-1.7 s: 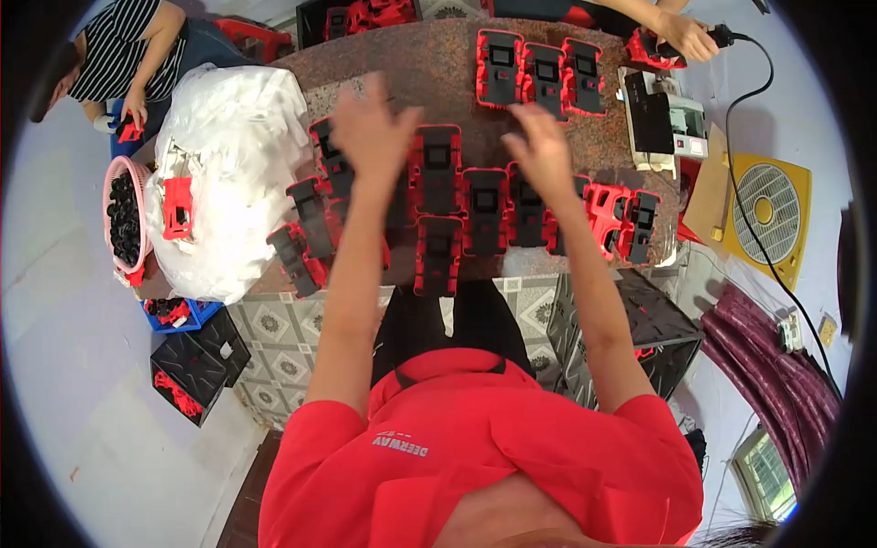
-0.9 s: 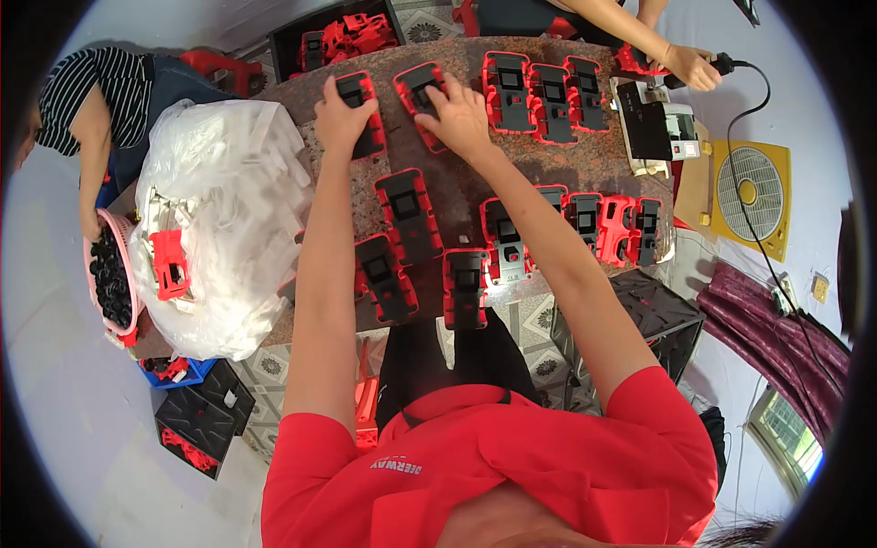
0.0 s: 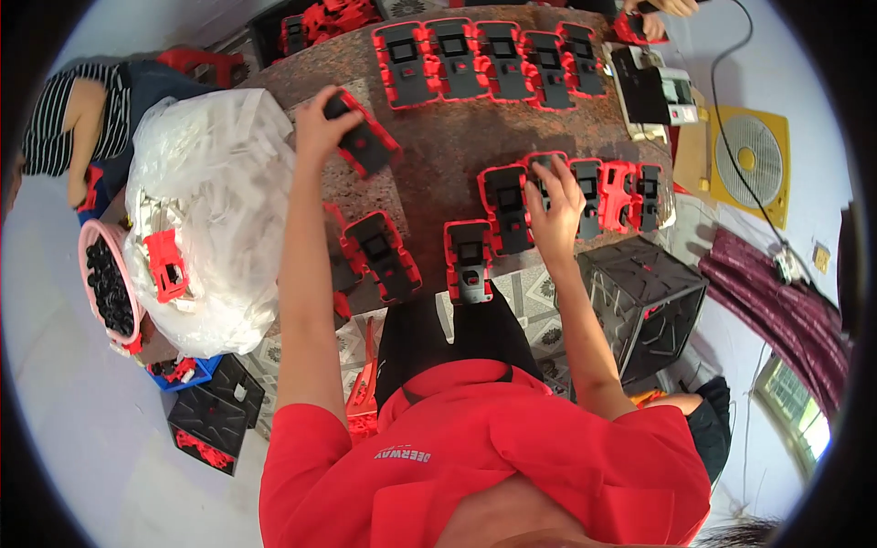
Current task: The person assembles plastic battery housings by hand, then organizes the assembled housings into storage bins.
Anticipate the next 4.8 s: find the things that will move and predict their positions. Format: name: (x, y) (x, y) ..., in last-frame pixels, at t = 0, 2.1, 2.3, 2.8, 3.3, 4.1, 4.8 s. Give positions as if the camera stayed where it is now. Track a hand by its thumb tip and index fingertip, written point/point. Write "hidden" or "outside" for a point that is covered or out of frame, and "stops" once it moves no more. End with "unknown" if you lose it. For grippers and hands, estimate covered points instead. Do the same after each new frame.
red and black battery housing: (362, 133) hidden (361, 60) stops
red and black battery housing: (507, 208) (507, 208) (507, 208) (507, 208) (507, 208) (507, 208) (480, 152)
red and black battery housing: (548, 185) (503, 128) (503, 128) (503, 128) (503, 128) (503, 128) (505, 114)
red and black battery housing: (618, 196) (622, 190) (601, 183) (592, 246) (493, 266) (394, 148) (417, 143)
red and black battery housing: (647, 197) (641, 189) (633, 185) (607, 123) stops
left hand: (357, 116)/(340, 93) (601, 235)/(631, 222) (591, 222)/(607, 215) (560, 282)/(580, 273) (475, 301)/(483, 290) (409, 182)/(406, 155) (430, 173)/(388, 135)
right hand: (529, 186)/(536, 165) (622, 209)/(650, 199) (618, 207)/(643, 193) (600, 147)/(630, 129) (498, 249)/(537, 165) (596, 163)/(622, 160) (464, 193)/(476, 144)

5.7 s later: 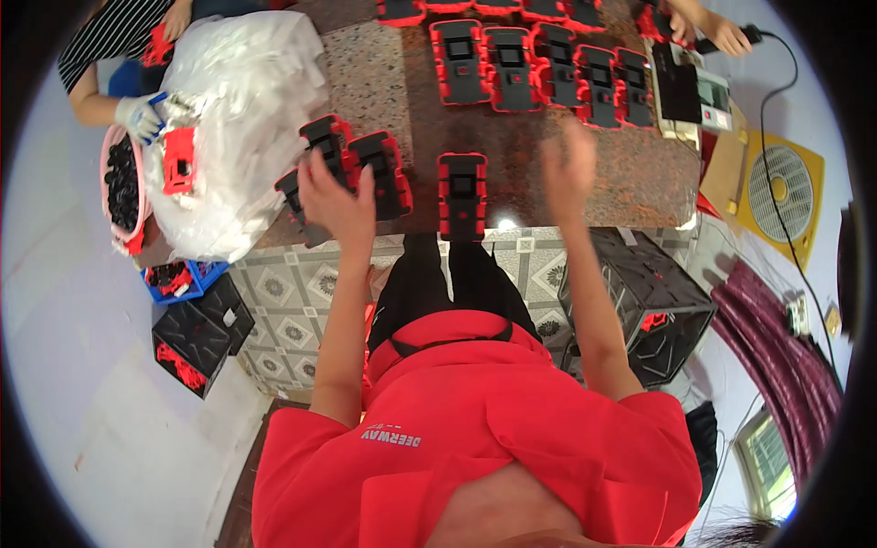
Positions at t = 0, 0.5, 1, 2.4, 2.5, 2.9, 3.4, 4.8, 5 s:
red and black battery housing: (462, 196) (462, 196) (462, 196) (625, 147) (639, 163) stops
red and black battery housing: (381, 175) (399, 123) (401, 71) (369, 65) stops
red and black battery housing: (330, 153) (332, 150) (344, 83) (383, 89) (383, 89) hidden hidden hidden hidden
red and black battery housing: (302, 205) (302, 205) (302, 205) (584, 156) (593, 161) stops
row of three red and black housings: hidden hidden hidden hidden hidden (519, 460) (519, 460) (537, 322) (493, 227)
left hand: (372, 163)/(320, 143) (360, 180)/(337, 144) (381, 111)/(358, 73) (587, 190)/(568, 134) (576, 194)/(559, 137) (462, 237)/(470, 196) (496, 393)/(515, 376) (504, 326)/(500, 281) (454, 234)/(434, 185)
right hand: (544, 146)/(563, 123) (406, 169)/(388, 128) (418, 110)/(401, 71) (602, 185)/(651, 150) (602, 197)/(654, 180) (470, 341)/(487, 336) (484, 449)/(481, 442) (560, 330)/(567, 320) (532, 232)/(546, 221)

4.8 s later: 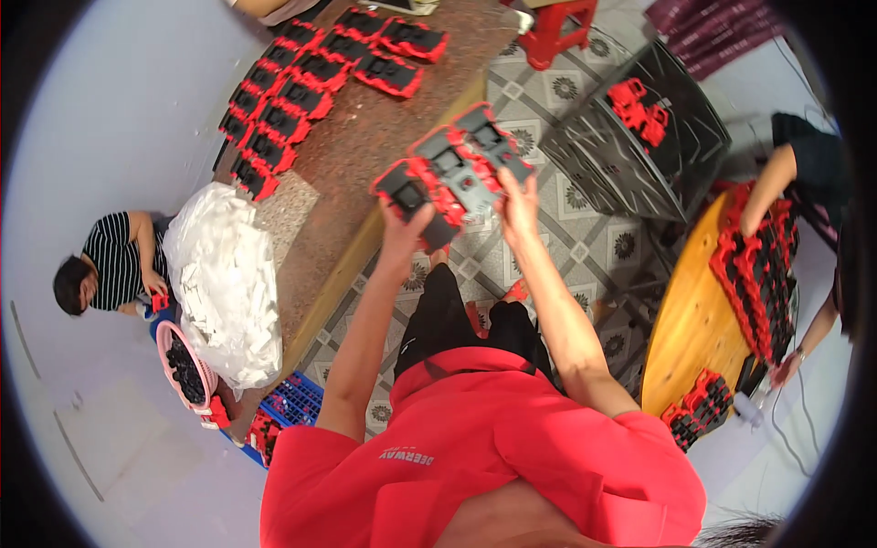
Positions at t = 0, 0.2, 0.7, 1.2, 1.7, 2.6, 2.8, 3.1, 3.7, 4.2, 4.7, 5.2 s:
row of three red and black housings: (454, 173) (359, 158) (348, 127) (347, 125) (347, 125) (347, 125) (347, 125) (347, 125) (347, 125) (347, 125) hidden hidden
row of three red and black housings: (679, 435) (679, 435) (679, 435) (679, 435) (677, 433) (655, 352) (531, 249) (322, 244) (274, 211) (293, 208) hidden hidden
row of three red and black housings: (712, 402) (712, 402) (712, 402) (712, 402) (712, 402) (712, 402) (712, 402) (712, 402) (712, 402) (712, 402) (712, 402) (731, 379)
left hand: (440, 206)/(411, 185) (347, 189)/(327, 183) (329, 158)/(321, 164) (408, 190)/(388, 189) (646, 414)/(648, 384) (625, 358)/(631, 306) (498, 281)/(480, 229) (324, 284)/(308, 262) (276, 249)/(276, 249) (351, 213)/(318, 202) (670, 410)/(682, 370) (711, 380)/(720, 343)
right hand: (512, 172)/(523, 166) (400, 139)/(418, 130) (373, 111)/(386, 112) (549, 261)/(543, 261) (675, 449)/(668, 460) (651, 365)/(667, 365) (561, 259)/(589, 244) (359, 234)/(382, 207) (297, 210)/(324, 171) (495, 253)/(505, 244) (693, 424)/(689, 437) (725, 390)/(730, 395)

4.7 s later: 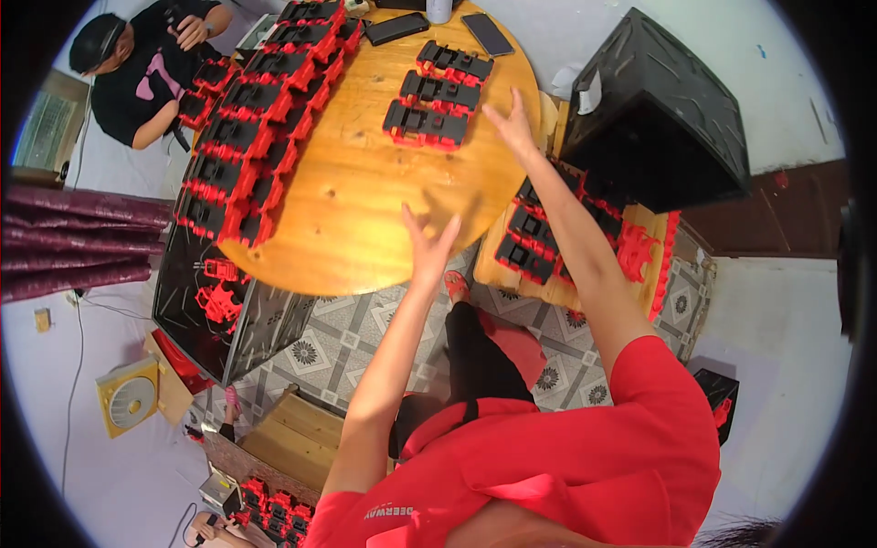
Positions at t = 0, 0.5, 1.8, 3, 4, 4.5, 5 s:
row of three red and black housings: (438, 93) (394, 80) hidden (374, 68) stops
row of four red and black housings: (537, 226) (537, 226) (532, 217) (338, 205) (328, 176) stops
row of four red and black housings: (598, 226) (598, 226) (598, 226) (598, 226) (590, 232) (557, 233) (561, 230)
left hand: (452, 220)/(399, 210) (410, 112)/(360, 124) (533, 265)/(507, 268) (333, 276)/(298, 288) (567, 313)/(550, 315) (546, 267)/(515, 264) (545, 273)/(501, 259)
right hand: (482, 108)/(511, 90) (418, 69)/(428, 45) (552, 197)/(546, 166) (380, 180)/(396, 125) (609, 208)/(619, 193) (587, 225)/(595, 202) (591, 227)/(600, 207)

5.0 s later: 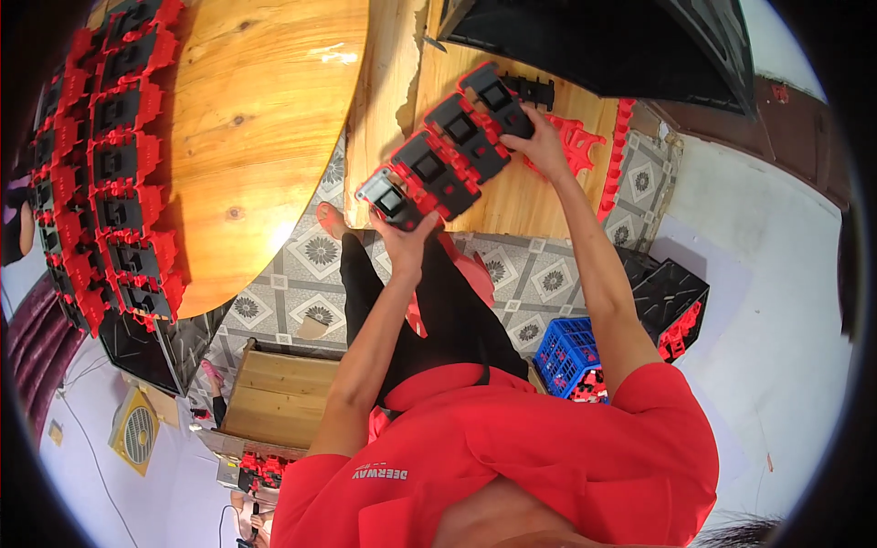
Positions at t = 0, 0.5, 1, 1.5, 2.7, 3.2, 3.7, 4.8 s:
row of four red and black housings: (447, 148) (228, 85) (213, 43) (184, 68) (184, 68) (184, 68) (184, 68) hidden
large black plastic bin: (610, 41) (610, 41) (610, 41) (610, 41) (610, 41) (610, 41) (605, 16) (544, 187)
left hand: (428, 216)/(371, 203) (255, 164)/(216, 187) (222, 127)/(192, 165) (305, 309)/(275, 309) (393, 258)/(389, 243) (401, 263)/(395, 230) unknown
right hand: (495, 136)/(509, 103) (284, 12)/outside outside (537, 204)/(535, 195) (482, 213)/(481, 188) (503, 206)/(515, 192) (782, 98)/(777, 91) (656, 248)/(675, 234)

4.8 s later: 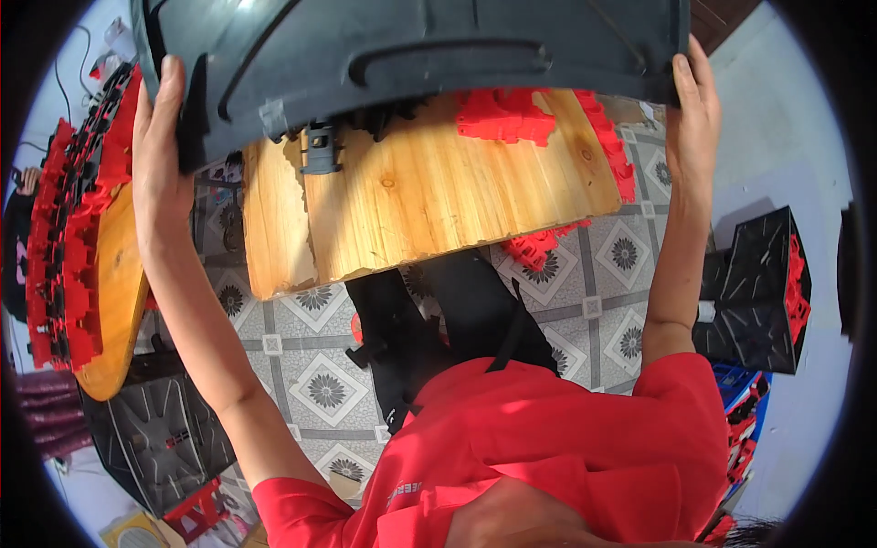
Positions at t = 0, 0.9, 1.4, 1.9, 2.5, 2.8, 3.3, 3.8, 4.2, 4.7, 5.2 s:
large black plastic bin: (418, 58) (438, 2) (714, 62) (726, 354) (637, 369) (647, 362) (642, 361) (635, 359) (627, 357) stops
black plastic insert: (364, 356) hidden hidden hidden hidden hidden (366, 399) (317, 385) (280, 256) (417, 153) (417, 153)
red plastic housing shell: (504, 121) (504, 121) (504, 121) (504, 121) (504, 121) (504, 121) (504, 121) (504, 121) (504, 121) (501, 132) (424, 222)
left hand: (164, 60)/(173, 51) (117, 126)/(119, 131) unknown
right hand: (678, 54)/(680, 32) (659, 1)/outside unknown

